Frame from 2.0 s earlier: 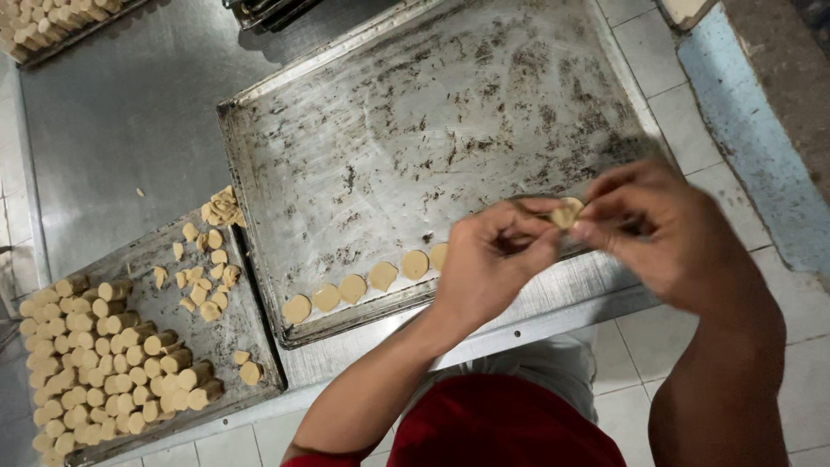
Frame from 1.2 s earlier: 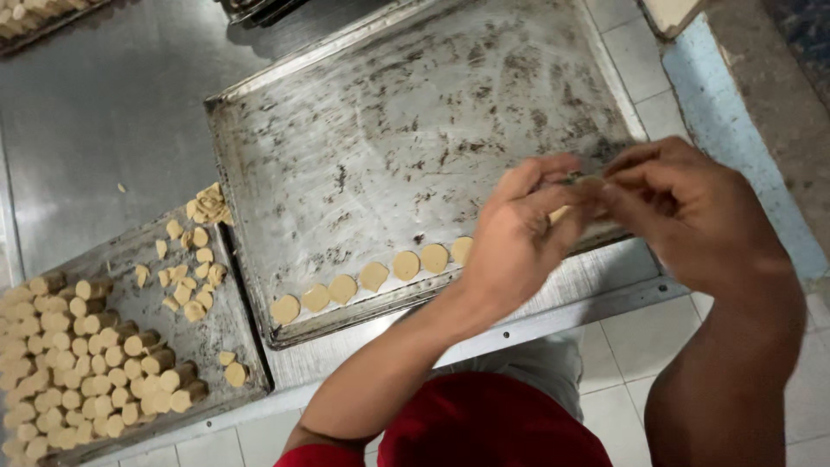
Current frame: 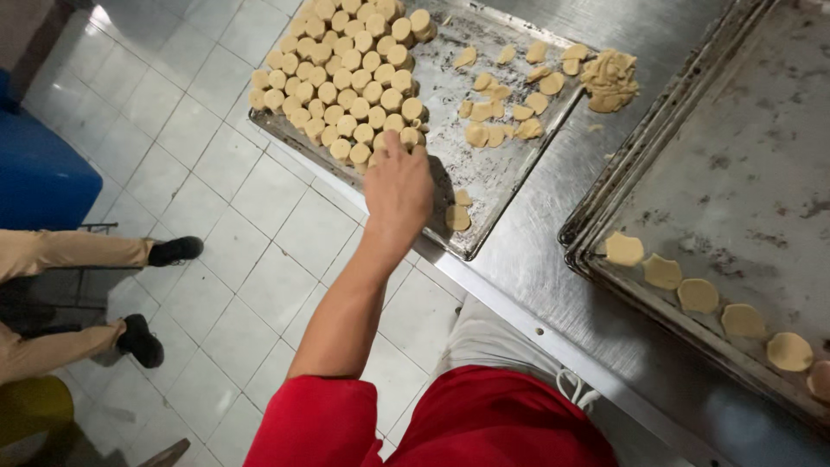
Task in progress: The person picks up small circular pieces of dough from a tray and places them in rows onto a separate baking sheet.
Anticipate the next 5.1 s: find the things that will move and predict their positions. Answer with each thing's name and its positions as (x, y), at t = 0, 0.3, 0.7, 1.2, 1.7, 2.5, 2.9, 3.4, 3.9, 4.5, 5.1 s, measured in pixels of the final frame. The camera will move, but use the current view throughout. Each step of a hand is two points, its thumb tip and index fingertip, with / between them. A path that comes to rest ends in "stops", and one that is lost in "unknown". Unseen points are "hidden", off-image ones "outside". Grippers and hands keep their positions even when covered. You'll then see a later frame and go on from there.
stack of dough discs: (410, 137) (411, 139) (481, 162) (598, 202) (615, 206) (697, 259) (762, 297) (819, 327) outside outside outside
round dough disc: hidden hidden hidden hidden hidden (739, 276) (714, 266) (685, 254) stops
left hand: (418, 168)/(418, 163) (432, 165)/(441, 154) (432, 205)/(431, 198) (628, 227)/(644, 187) (638, 228)/(655, 198) (730, 293)/(748, 258) (799, 336)/outside outside outside outside outside

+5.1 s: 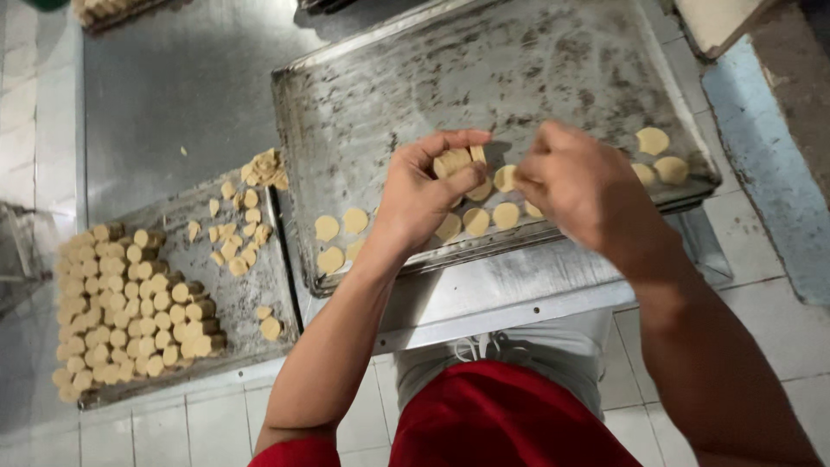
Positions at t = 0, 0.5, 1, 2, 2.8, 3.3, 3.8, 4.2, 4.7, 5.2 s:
stack of dough discs: (458, 161) (446, 195) (441, 194) (410, 189) (508, 146) (554, 150) (597, 111) (589, 106) (556, 119) (499, 130)
round dough disc: hidden hidden hidden hidden hidden (588, 143) (639, 110) hidden hidden hidden
left hand: (484, 171)/(486, 141) (478, 194)/(478, 188) (468, 197)/(468, 193) (431, 179)/(437, 182) (536, 162)/(536, 125) (583, 157)/(568, 155) (611, 123)/(599, 127) (605, 117)/(590, 120) (559, 131)/(554, 128) (507, 156)/(517, 109)
right hand: (526, 185)/(530, 175) (490, 186)/(501, 180) (483, 182)/(493, 184) (511, 147)/(522, 146) (578, 163)/(592, 135) (601, 151)/(609, 152) (639, 119)/(660, 107) (610, 115)/(615, 111) (575, 128)/(587, 118) (559, 121)/(571, 102)

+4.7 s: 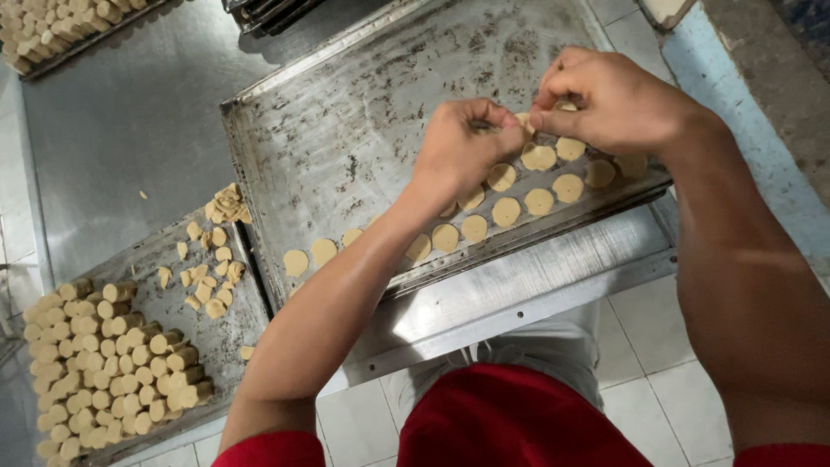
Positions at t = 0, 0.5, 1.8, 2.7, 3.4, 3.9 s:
stack of dough discs: (516, 125) (460, 144) (405, 178) (336, 207) (297, 228) (262, 241)
left hand: (520, 136)/(515, 134) (471, 169)/(475, 120) (420, 189)/(419, 159) (352, 218)/(345, 190) (305, 239)/(302, 212) (271, 248)/(264, 222)
right hand: (538, 130)/(548, 117) (520, 125)/(530, 103) (436, 172)/(449, 163) (367, 200)/(384, 186) (322, 219)/(337, 204) (288, 227)/(306, 218)

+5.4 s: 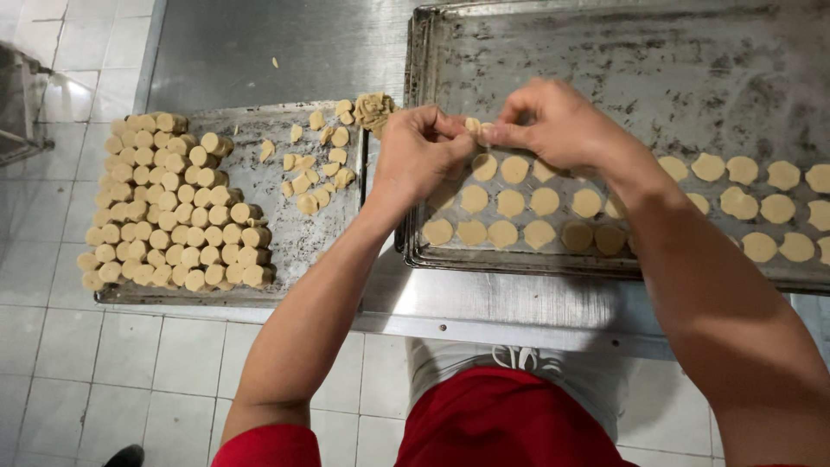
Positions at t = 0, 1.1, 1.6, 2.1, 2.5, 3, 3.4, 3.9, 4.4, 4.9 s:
stack of dough discs: (469, 128) (561, 135) hidden hidden hidden hidden hidden hidden hidden hidden
round dough disc: hidden hidden hidden (433, 154) (431, 150) (512, 133) (652, 133) hidden hidden hidden
left hand: (471, 138)/(460, 142) (573, 137)/(571, 127) (454, 91)/(447, 71) (430, 168)/(428, 159) (421, 164)/(426, 158) (454, 167)/(452, 158) (444, 166)/(443, 160) (239, 171)/(237, 171) (265, 209)/(266, 203) (212, 128)/(214, 126)
right hand: (488, 136)/(504, 135) (607, 125)/(619, 130) (510, 162)/(513, 150) (443, 157)/(449, 154) (441, 152)/(452, 153) (529, 136)/(538, 137) (673, 134)/(689, 138) (452, 116)/(450, 69) (462, 124)/(465, 76) (498, 108)/(500, 66)

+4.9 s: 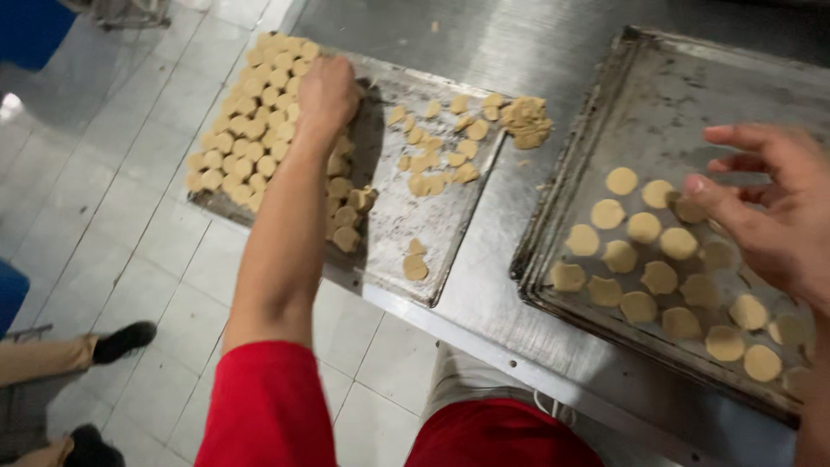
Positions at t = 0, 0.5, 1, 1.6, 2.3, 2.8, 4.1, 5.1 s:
stack of dough discs: hidden (569, 112) (591, 124) (638, 144) (689, 162) (734, 178) outside outside
round dough disc: hidden hidden (628, 138) hidden hidden hidden (625, 157) (625, 157)
left hand: (346, 80)/(348, 78) (585, 133)/(595, 99) (616, 140)/(621, 114) (668, 165)/(668, 141) (724, 187)/(728, 160) (762, 207)/(767, 180) outside outside
right hand: (692, 186)/(716, 140) (615, 127)/(621, 124) (644, 147)/(648, 151) (677, 169)/(685, 168) (727, 183)/(729, 188) (765, 207)/(769, 206) outside outside

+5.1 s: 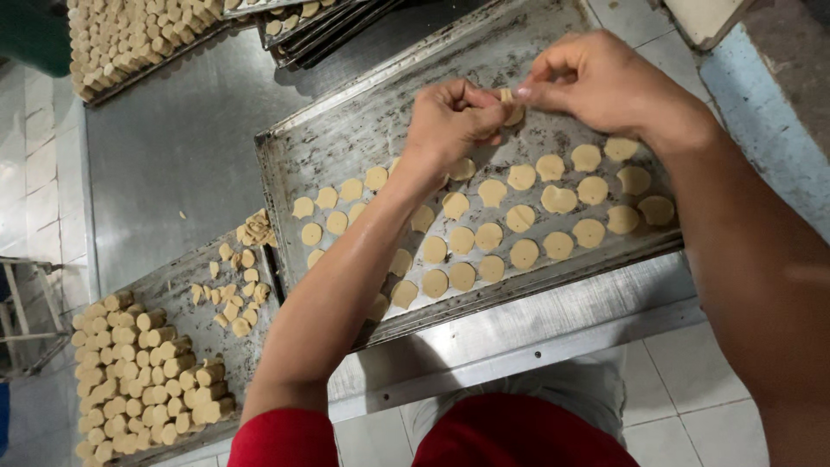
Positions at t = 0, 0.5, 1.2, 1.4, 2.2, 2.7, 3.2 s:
stack of dough discs: (503, 101) (530, 85) (548, 88) (559, 100) (503, 131) (461, 160) (491, 147)
left hand: (507, 105)/(493, 113) (531, 91)/(521, 97) (552, 81)/(552, 87) (569, 83)/(576, 97) (521, 152)/(522, 105) (470, 172)/(470, 145) (498, 159)/(499, 134)
right hand: (520, 102)/(528, 92) (548, 85)/(557, 74) (596, 78)/(619, 69) (583, 92)/(591, 84) (574, 122)/(590, 112) (493, 158)/(500, 152) (513, 149)/(520, 143)

